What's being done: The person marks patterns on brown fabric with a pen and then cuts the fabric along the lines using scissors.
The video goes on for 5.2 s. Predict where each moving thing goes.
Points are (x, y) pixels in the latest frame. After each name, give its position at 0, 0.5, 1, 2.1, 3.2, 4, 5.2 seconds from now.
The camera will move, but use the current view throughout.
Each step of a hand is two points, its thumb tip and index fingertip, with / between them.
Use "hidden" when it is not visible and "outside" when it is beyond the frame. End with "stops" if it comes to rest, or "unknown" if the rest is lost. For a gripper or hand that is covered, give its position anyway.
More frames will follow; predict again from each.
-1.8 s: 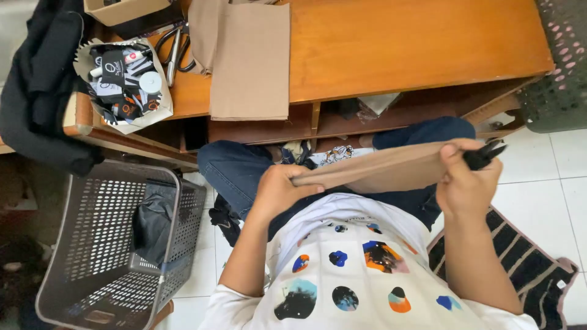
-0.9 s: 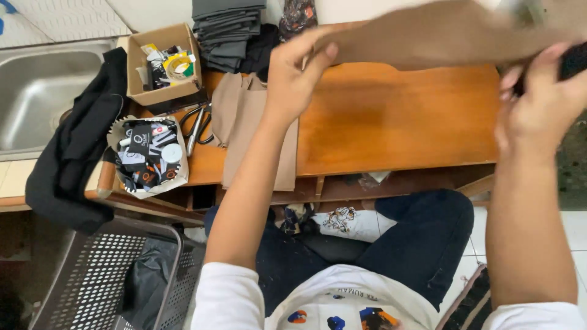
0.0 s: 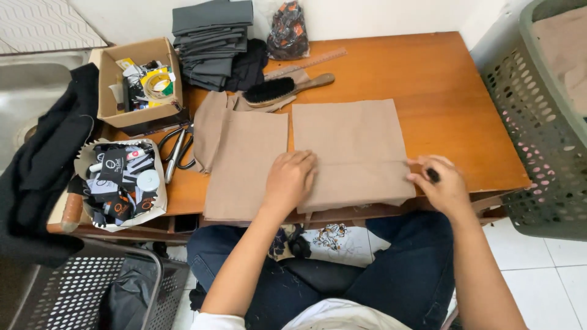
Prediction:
brown fabric piece: (351, 156) (353, 172) (377, 108) (361, 172) (365, 175) (370, 233) outside
black thread snips: (432, 174) (430, 170) (468, 159) (367, 153) (440, 219) (428, 302) outside
left hand: (311, 171)/(316, 159) (311, 158)/(313, 160) (320, 152)/(341, 135) (331, 205)/(344, 184) (325, 210)/(346, 190) (354, 228)/(383, 235) outside
right hand: (404, 177)/(423, 179) (404, 173)/(417, 175) (444, 143)/(452, 161) (364, 130)/(346, 133) (432, 197)/(433, 212) (400, 293)/(426, 311) outside

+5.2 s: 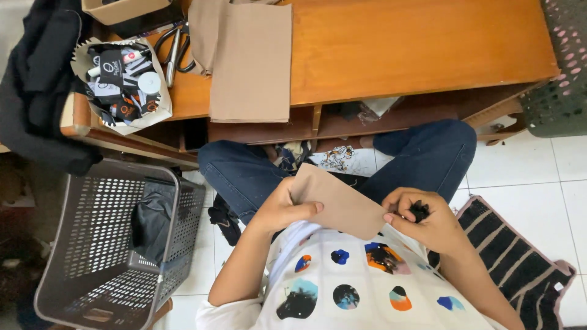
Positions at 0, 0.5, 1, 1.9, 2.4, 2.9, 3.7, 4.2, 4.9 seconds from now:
brown fabric piece: (338, 202) (345, 210) (346, 207) (358, 211) (359, 209) (357, 209) (357, 210) (357, 210) (346, 200)
black thread snips: (418, 211) (419, 201) (445, 184) (409, 196) (384, 200) (373, 200) (368, 200) (369, 199) (405, 198)
left hand: (324, 212)/(329, 198) (337, 226)/(335, 209) (338, 220)/(335, 199) (351, 222)/(351, 209) (349, 220)/(349, 208) (351, 210)/(350, 200) (351, 209)/(350, 202) (350, 209)/(349, 201) (341, 198)/(336, 193)
right hand: (384, 219)/(414, 226) (378, 212)/(415, 217) (400, 181)/(432, 198) (372, 191)/(404, 208) (395, 193)/(377, 206) (388, 197)/(368, 209) (382, 197)/(362, 209) (382, 197)/(365, 206) (377, 207)/(379, 197)

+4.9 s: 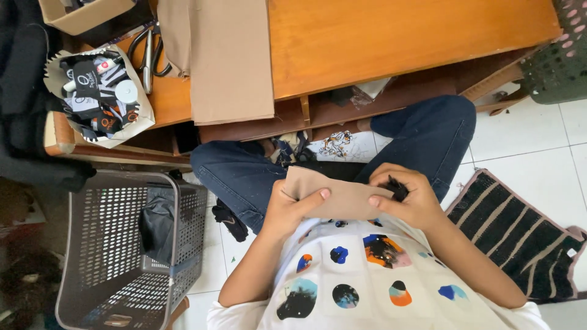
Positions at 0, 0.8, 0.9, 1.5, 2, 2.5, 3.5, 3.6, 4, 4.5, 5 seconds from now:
black thread snips: (396, 188) (417, 161) (404, 171) (392, 185) (385, 187) (388, 194) (381, 184) (381, 185) (381, 188) (380, 187) (375, 185)
right hand: (368, 200)/(370, 189) (401, 155)/(393, 166) (387, 166)/(380, 170) (396, 168)/(384, 194) (387, 174)/(387, 200) (383, 179)/(382, 202) (379, 171)/(389, 202) (380, 173)/(388, 202) (377, 174)/(388, 205) (380, 179)/(389, 206) (379, 172)/(392, 202)

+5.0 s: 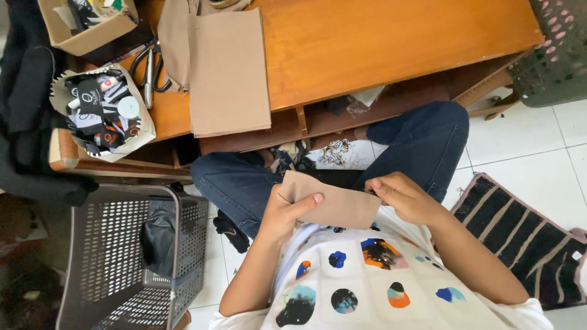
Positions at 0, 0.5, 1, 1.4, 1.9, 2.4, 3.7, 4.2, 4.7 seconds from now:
brown fabric piece: (333, 202) (331, 202) (332, 201) (332, 204) (332, 203) (331, 203) (293, 167) (246, 163) (293, 87)
black thread snips: (370, 190) (368, 191) (372, 190) (363, 192) (363, 193) (362, 194) (392, 160) (333, 188) (349, 106)
left hand: (325, 198)/(320, 190) (325, 198)/(320, 191) (325, 196)/(319, 192) (327, 198)/(322, 193) (326, 198)/(321, 191) (325, 198)/(321, 189) (255, 166)/(260, 133) (212, 187)/(221, 146) (318, 8)/outside
right hand: (372, 178)/(387, 206) (366, 180)/(385, 208) (372, 178)/(377, 210) (367, 178)/(361, 207) (364, 178)/(379, 209) (362, 179)/(379, 209) (368, 157)/(372, 156) (318, 187)/(317, 184) (334, 105)/(330, 108)

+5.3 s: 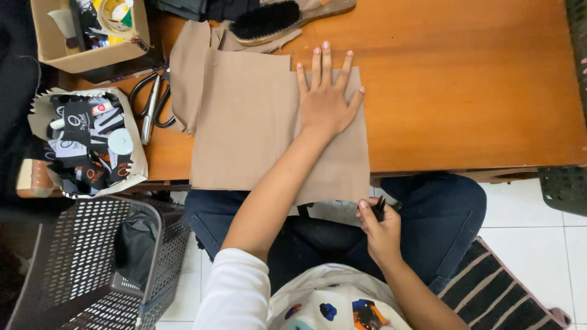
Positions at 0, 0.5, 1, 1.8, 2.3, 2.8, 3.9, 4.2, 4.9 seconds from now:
brown fabric piece: (330, 147) (325, 130) (325, 130) (330, 145) (332, 145) (332, 145) (333, 144) (333, 142) (338, 162)
black thread snips: (378, 209) (396, 208) (415, 208) (395, 214) (394, 210) (397, 214) (409, 212) (407, 212) (398, 207)
left hand: (363, 88)/(349, 52) (267, 170)/(211, 149) (281, 227)/(265, 207) (353, 200)/(349, 190) (364, 207)/(355, 199) (362, 204)/(352, 197) (369, 206)/(356, 196) (356, 193)/(346, 192) (380, 145)/(397, 130)
right hand: (363, 203)/(360, 205) (411, 215)/(409, 197) (406, 196)/(398, 190) (378, 206)/(374, 205) (375, 206)/(375, 202) (375, 211)/(377, 210) (401, 201)/(397, 203) (389, 203)/(387, 194) (376, 203)/(380, 202)

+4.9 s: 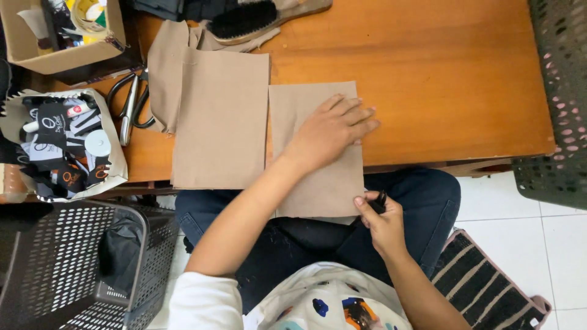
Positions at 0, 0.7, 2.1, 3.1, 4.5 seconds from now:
brown fabric piece: (317, 160) (330, 116) (325, 98) (326, 90) (320, 85)
black thread snips: (378, 203) (394, 64) (363, 34) (385, 36) (370, 53)
left hand: (357, 142)/(372, 127) (315, 65)/(316, 62) (293, 53)/(295, 49) (281, 44)/(272, 43) (297, 34)/(303, 28)
right hand: (357, 200)/(361, 199) (382, 72)/(379, 69) (347, 43)/(344, 25) (361, 54)/(360, 50) (350, 72)/(360, 74)

